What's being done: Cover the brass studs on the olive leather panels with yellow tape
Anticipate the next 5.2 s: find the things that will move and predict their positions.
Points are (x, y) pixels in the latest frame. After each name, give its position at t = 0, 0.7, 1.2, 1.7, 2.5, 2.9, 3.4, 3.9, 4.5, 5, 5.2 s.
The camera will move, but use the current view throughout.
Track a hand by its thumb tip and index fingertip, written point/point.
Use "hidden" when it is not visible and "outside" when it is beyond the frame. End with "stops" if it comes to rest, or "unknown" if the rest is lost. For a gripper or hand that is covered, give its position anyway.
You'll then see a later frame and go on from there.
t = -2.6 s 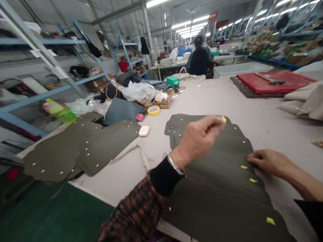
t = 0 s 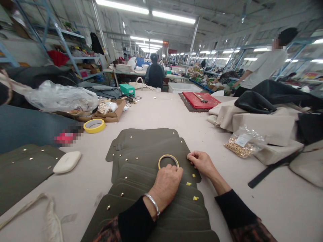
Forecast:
thin yellow tape roll: (168, 163) (167, 162) (170, 161) (171, 162) (172, 162) (166, 161) (166, 161) (163, 154) (169, 160) stops
left hand: (177, 174)/(178, 177) (177, 172)/(178, 173) (178, 166)/(183, 159) (180, 170)/(182, 155) (181, 170)/(182, 173) (174, 170)/(176, 172) (175, 170)/(176, 172) (171, 160)/(174, 161) (177, 164)/(180, 149) (178, 167)/(182, 163) (178, 165)/(177, 169)
right hand: (188, 156)/(188, 159) (190, 158)/(187, 159) (193, 163)/(190, 163) (185, 169)/(181, 171) (194, 155)/(194, 158) (190, 156)/(190, 158) (193, 154)/(194, 149) (190, 156)/(189, 160) (188, 163)/(183, 159) (186, 167)/(181, 169) (186, 167)/(182, 168)

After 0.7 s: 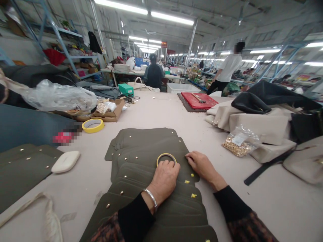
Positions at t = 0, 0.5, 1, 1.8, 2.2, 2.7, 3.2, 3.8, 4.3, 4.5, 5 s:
thin yellow tape roll: (166, 161) (169, 160) (169, 161) (171, 161) (165, 160) (165, 160) (162, 153) (167, 159) stops
left hand: (176, 170)/(177, 172) (176, 164)/(181, 157) (178, 168)/(180, 154) (180, 169)/(180, 172) (173, 169)/(175, 171) (174, 169)/(175, 171) (170, 159)/(173, 160) (175, 163)/(179, 148) (177, 166)/(180, 162) (176, 164)/(175, 168) (178, 166)/(177, 168)
right hand: (189, 157)/(185, 158) (191, 162)/(188, 161) (183, 167)/(180, 169) (192, 154)/(192, 157) (189, 155)/(188, 157) (191, 153)/(192, 149) (188, 155)/(187, 159) (187, 162)/(181, 158) (184, 165)/(180, 167) (184, 166)/(180, 167) (186, 151)/(188, 153)

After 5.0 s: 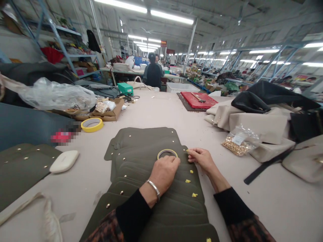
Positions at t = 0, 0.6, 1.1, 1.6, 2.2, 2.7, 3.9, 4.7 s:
thin yellow tape roll: (168, 157) (167, 158) (164, 157) (162, 153) (164, 155) (166, 155) (160, 157) (158, 156)
left hand: (178, 166)/(177, 168) (175, 167)/(176, 168) (174, 164)/(174, 165) (172, 159)/(173, 161) (174, 162)/(174, 164) (173, 160)/(175, 161) (170, 161)/(171, 165) (168, 162)/(170, 163)
right hand: (187, 150)/(188, 153) (183, 151)/(183, 151) (185, 152)/(182, 153) (186, 162)/(187, 165) (192, 155)/(186, 153) (188, 164)/(187, 168) (176, 160)/(175, 163) (174, 147)/(175, 148)

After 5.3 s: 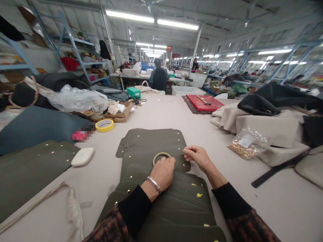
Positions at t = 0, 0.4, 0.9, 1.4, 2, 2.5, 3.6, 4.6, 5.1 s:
thin yellow tape roll: (163, 161) (162, 160) (162, 160) (161, 160) (169, 158) (172, 157) (166, 157) (165, 159) (166, 155)
left hand: (173, 167)/(174, 166) (172, 167)/(173, 165) (174, 167)/(173, 166) (173, 166)/(173, 166) (177, 162)/(182, 152) (179, 166)/(183, 154) (173, 165)/(175, 167) (175, 166)/(175, 168) (175, 160)/(178, 158)
right hand: (184, 151)/(185, 151) (186, 165)/(185, 167) (186, 161)/(186, 156) (185, 165)/(185, 169) (189, 164)/(184, 165) (187, 166)/(182, 168) (185, 153)/(185, 154) (183, 155)/(180, 157) (187, 161)/(185, 164)

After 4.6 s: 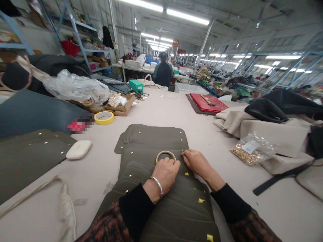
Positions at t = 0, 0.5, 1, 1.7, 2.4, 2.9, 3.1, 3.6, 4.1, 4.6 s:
thin yellow tape roll: (166, 159) (168, 155) (167, 156) (169, 155) (174, 158) (168, 154) (175, 159) (165, 155) stops
left hand: (176, 167)/(176, 169) (178, 161)/(181, 159) (175, 165)/(177, 161) (177, 162)/(182, 148) (181, 166)/(187, 153) (182, 161)/(180, 165) (185, 166)/(183, 168) (176, 163)/(177, 161) (176, 164)/(178, 161) (177, 163)/(178, 164)
right hand: (184, 155)/(181, 157) (188, 162)/(186, 166) (189, 155)/(186, 150) (193, 168)/(189, 166) (188, 166)/(184, 168) (187, 160)/(185, 161) (191, 154)/(191, 157) (189, 157)/(190, 157) (188, 166)/(187, 169) (191, 168)/(188, 168)

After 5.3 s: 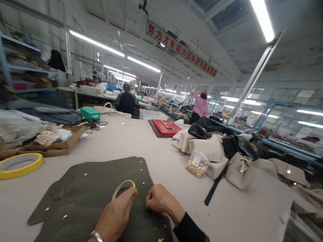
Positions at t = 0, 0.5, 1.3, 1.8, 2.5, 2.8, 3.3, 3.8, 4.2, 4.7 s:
left hand: (132, 196)/(137, 198) (139, 200)/(143, 179) (137, 200)/(136, 204) (133, 205)/(134, 207) (131, 205)/(133, 207) (131, 206)/(133, 207) (131, 205)/(133, 207) (132, 205)/(133, 206) (131, 205)/(133, 206) (135, 200)/(138, 180)
right hand: (151, 204)/(147, 207) (147, 198)/(142, 192) (145, 200)/(141, 204) (148, 187)/(150, 194) (146, 188)/(146, 193) (146, 186)/(148, 192) (145, 189)/(146, 194) (149, 188)/(148, 189) (145, 187)/(143, 191) (147, 195)/(142, 195)

